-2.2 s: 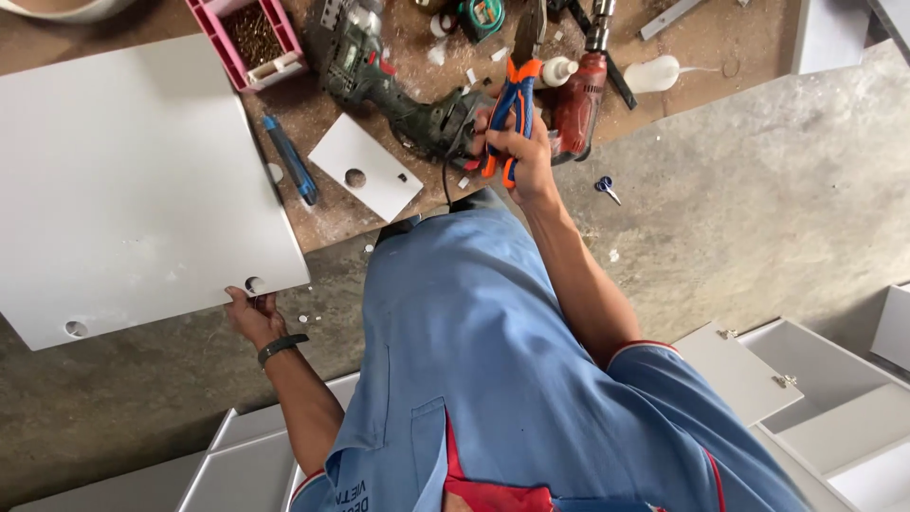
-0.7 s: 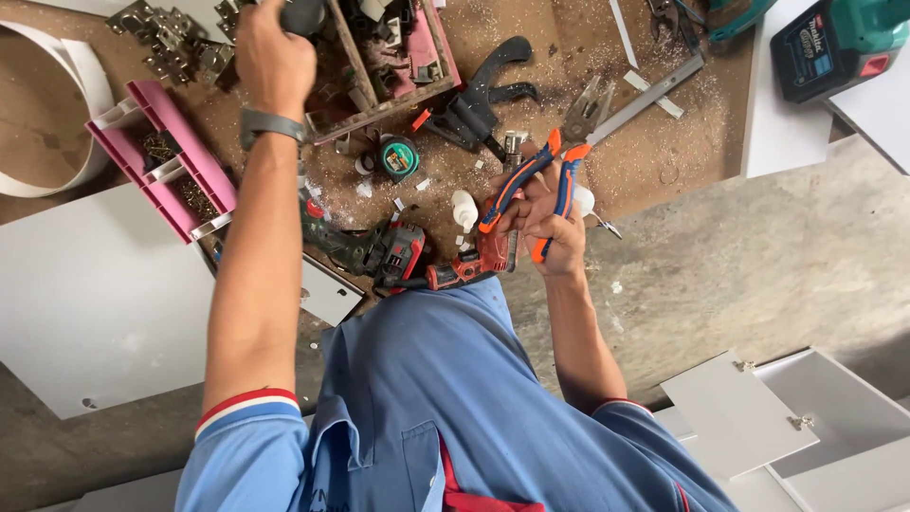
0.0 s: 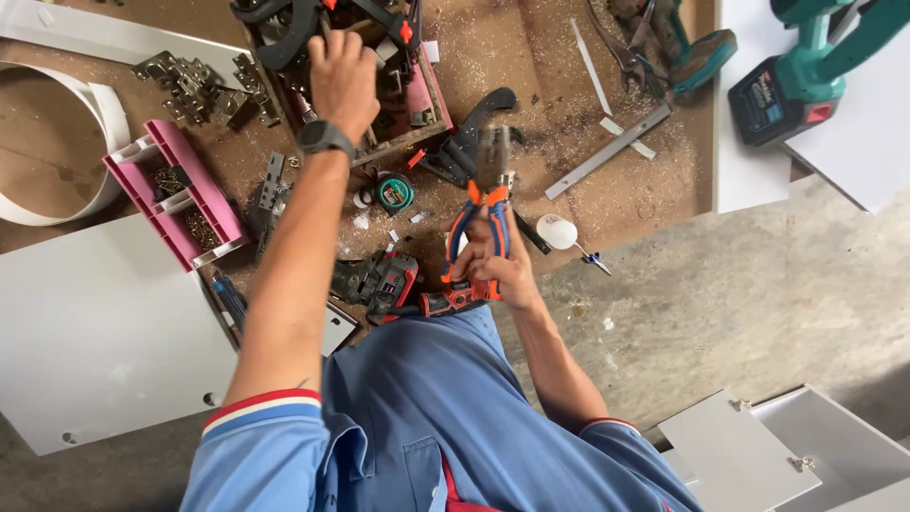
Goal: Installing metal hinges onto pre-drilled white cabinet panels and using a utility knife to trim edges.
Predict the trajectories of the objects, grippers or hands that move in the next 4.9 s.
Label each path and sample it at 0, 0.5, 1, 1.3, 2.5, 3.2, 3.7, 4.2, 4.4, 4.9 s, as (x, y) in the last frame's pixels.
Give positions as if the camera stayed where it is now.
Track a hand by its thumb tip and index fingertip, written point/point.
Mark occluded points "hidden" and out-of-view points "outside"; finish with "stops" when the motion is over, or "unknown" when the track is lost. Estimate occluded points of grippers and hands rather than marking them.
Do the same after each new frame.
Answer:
orange and blue pliers: (486, 210) (374, 229) (282, 317) (294, 308) (230, 383) (305, 322) (376, 309) (332, 306) (304, 308) (284, 310)
small black round fitting: hidden (317, 199) (208, 353) (202, 360) (179, 387) hidden hidden (275, 331) (246, 323) (237, 309)
left hand: (361, 72)/(360, 61) (329, 206)/(314, 186) (220, 352)/(193, 344) (216, 413)/(200, 418) (172, 392)/(166, 384) (216, 417)/(210, 415) (334, 367)/(316, 362) (284, 338)/(271, 321) (245, 332)/(239, 311) (223, 313)/(223, 294)
right hand: (485, 273)/(477, 198) (402, 287)/(375, 241) (323, 365)/(290, 328) (301, 371)/(291, 315) (299, 394)/(229, 375) (317, 344)/(291, 319) (357, 356)/(339, 321) (330, 339)/(324, 308) (316, 329)/(301, 311) (313, 333)/(290, 315)

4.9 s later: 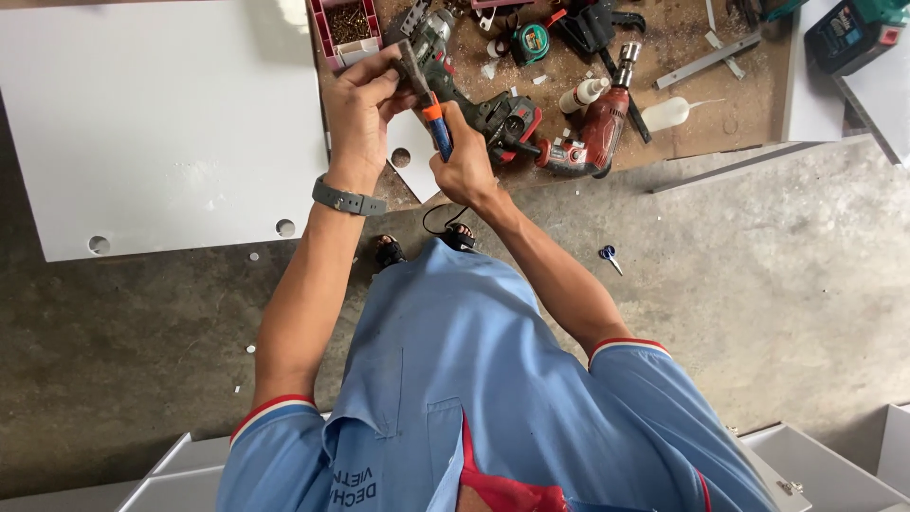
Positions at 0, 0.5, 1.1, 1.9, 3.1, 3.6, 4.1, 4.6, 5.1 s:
orange and blue pliers: (431, 108) (414, 105) (408, 106) (400, 99) (395, 89) (374, 100) (368, 117) stops
small black round fitting: (402, 74) (351, 55) (362, 54) (360, 36) (356, 51) (335, 64) (330, 87) stops
left hand: (390, 69)/(397, 50) (358, 66)/(356, 54) (374, 57)/(370, 47) (361, 40)/(360, 23) (351, 51)/(348, 53) (327, 66)/(328, 62) (316, 82)/(320, 91) (327, 80)/(325, 98) (325, 87)/(317, 103)
right hand: (443, 148)/(435, 114) (418, 153)/(402, 114) (414, 163)/(403, 136) (387, 158)/(406, 62) (415, 147)/(403, 79) (390, 157)/(380, 121) (392, 161)/(382, 117) (398, 173)/(392, 100) (404, 165)/(378, 110)

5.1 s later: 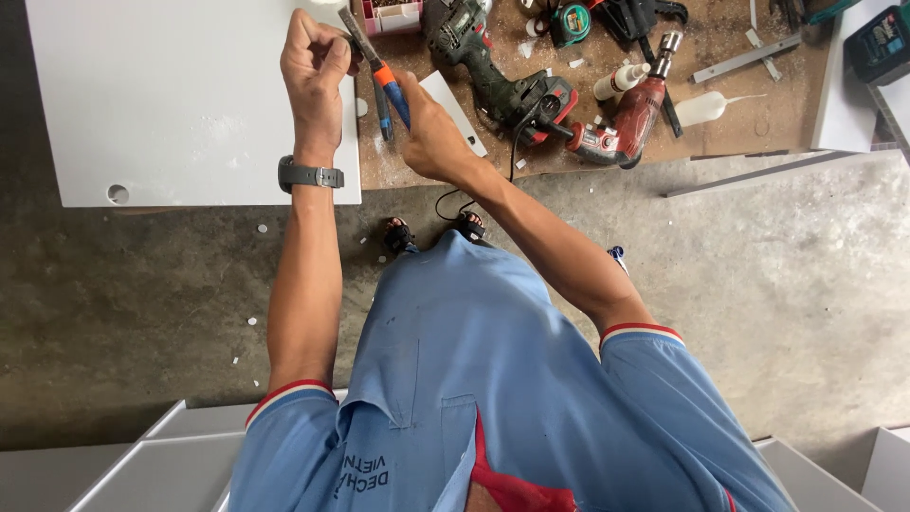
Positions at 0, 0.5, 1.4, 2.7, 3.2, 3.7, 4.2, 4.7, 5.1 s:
orange and blue pliers: (382, 75) (396, 79) (439, 125) (431, 128) (432, 131) (330, 193) (299, 213) (295, 220) hidden
small black round fitting: (350, 44) (344, 69) (282, 260) (307, 215) (306, 214) (307, 213) (302, 210) hidden hidden
left hand: (342, 37)/(332, 55) (326, 62)/(330, 51) (274, 255)/(275, 256) (331, 215)/(307, 215) (333, 212)/(313, 207) (333, 212)/(312, 208) (330, 207)/(321, 206) (334, 212)/(325, 210) (333, 207)/(327, 212)
right hand: (414, 133)/(392, 72) (406, 137)/(399, 99) (449, 159)/(453, 124) (451, 162)/(446, 123) (450, 161)/(446, 124) (381, 202)/(330, 167) (334, 213)/(314, 199) (342, 223)/(326, 204) (341, 227)/(327, 212)

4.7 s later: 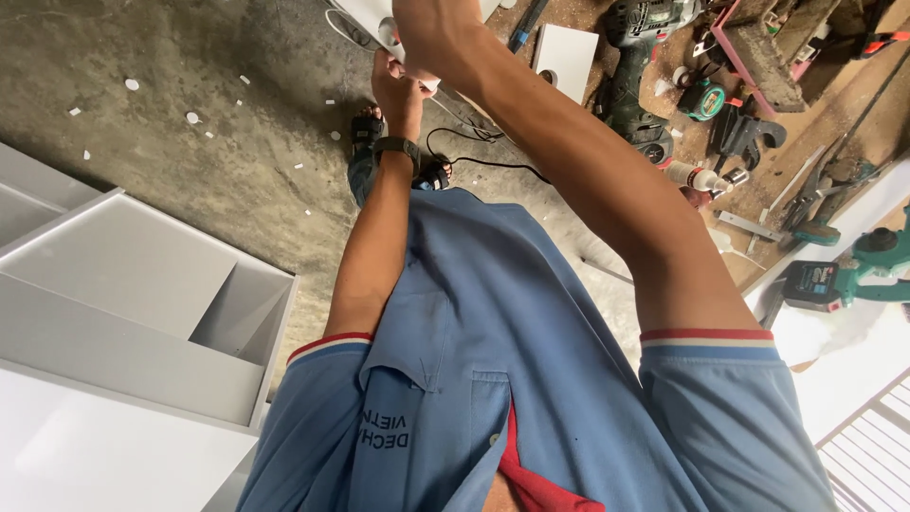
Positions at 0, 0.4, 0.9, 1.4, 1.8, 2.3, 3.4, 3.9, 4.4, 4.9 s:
orange and blue pliers: (395, 33) hidden hidden hidden hidden hidden (715, 286) (833, 301) (851, 344) (874, 264)
left hand: (417, 61)/(409, 50) (422, 57)/(410, 55) (427, 69)/(414, 53) (428, 61)/(409, 49) (429, 66)/(412, 54) (429, 67)/(409, 55) (467, 117)/(462, 116) (820, 171)/(824, 165) (812, 128)/(816, 136) outside
right hand: (438, 83)/(440, 48) (435, 86)/(434, 56) (425, 72)/(423, 49) (424, 68)/(428, 54) (425, 71)/(422, 50) (425, 70)/(420, 57) (669, 296)/(688, 298) (785, 320)/(813, 301) (817, 364)/(845, 334) (818, 293)/(859, 264)

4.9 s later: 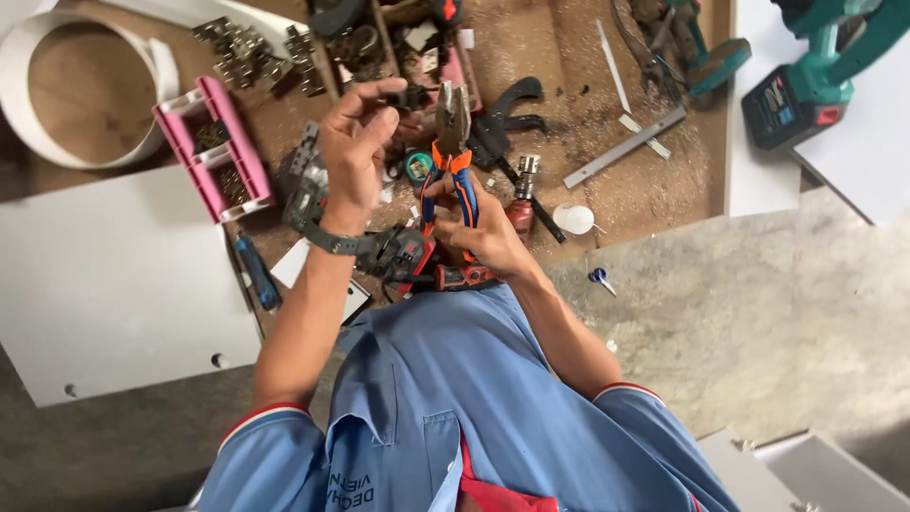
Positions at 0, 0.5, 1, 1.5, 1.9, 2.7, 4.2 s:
orange and blue pliers: (451, 168) (367, 203) (327, 212) (324, 221) (305, 232) (272, 240) (279, 199)
small black round fitting: (408, 97) (306, 194) (273, 204) (266, 217) (244, 232) (211, 244) (213, 193)
left hand: (390, 105)/(398, 86) (300, 198)/(295, 186) (268, 211)/(253, 207) (264, 222)/(244, 225) (240, 235)/(226, 243) (215, 246)/(200, 256) (198, 192)/(194, 189)
right hand: (449, 237)/(436, 188) (406, 250)/(373, 197) (373, 254)/(347, 223) (377, 259)/(342, 229) (349, 263)/(315, 215) (328, 256)/(277, 219) (325, 245)/(307, 225)

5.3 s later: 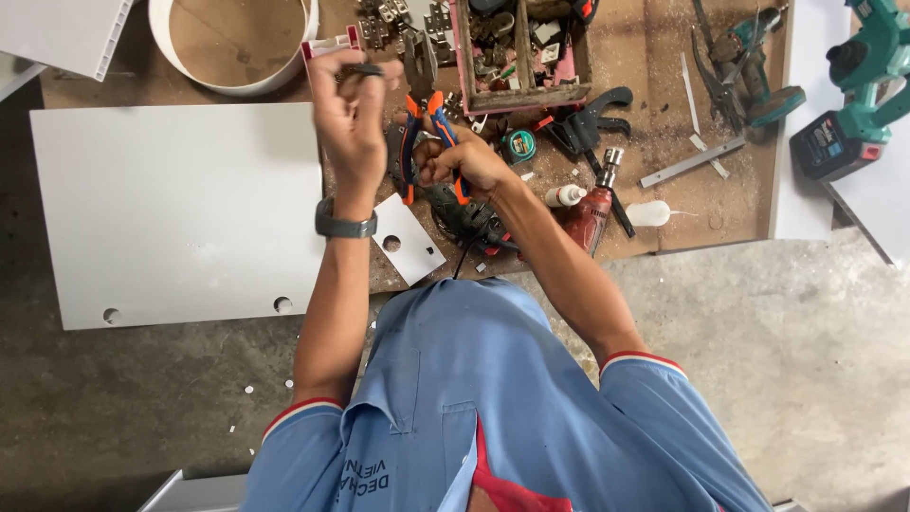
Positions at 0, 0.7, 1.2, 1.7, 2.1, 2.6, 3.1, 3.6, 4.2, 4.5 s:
orange and blue pliers: (425, 114) (433, 85) (434, 85) (425, 80) (411, 79) (396, 103) (363, 226) (334, 276) (328, 303) (303, 271)
small black round fitting: (364, 70) (403, 62) (407, 63) (393, 56) (375, 58) (339, 91) (223, 273) (152, 350) (172, 329) (175, 326)
left hand: (365, 70)/(359, 55) (407, 66)/(401, 54) (402, 66)/(401, 51) (388, 64)/(389, 50) (369, 70)/(369, 53) (336, 100)/(327, 77) (225, 272)/(215, 267) (151, 345)/(147, 347) (172, 327)/(168, 333) (179, 321)/(176, 331)
right hand: (442, 173)/(406, 121) (434, 129)/(465, 68) (439, 134)/(461, 73) (455, 137)/(455, 65) (445, 130)/(432, 71) (411, 155)/(408, 134) (365, 254)/(359, 243) (329, 298)/(330, 284) (320, 319)/(323, 308) (304, 298)/(316, 258)

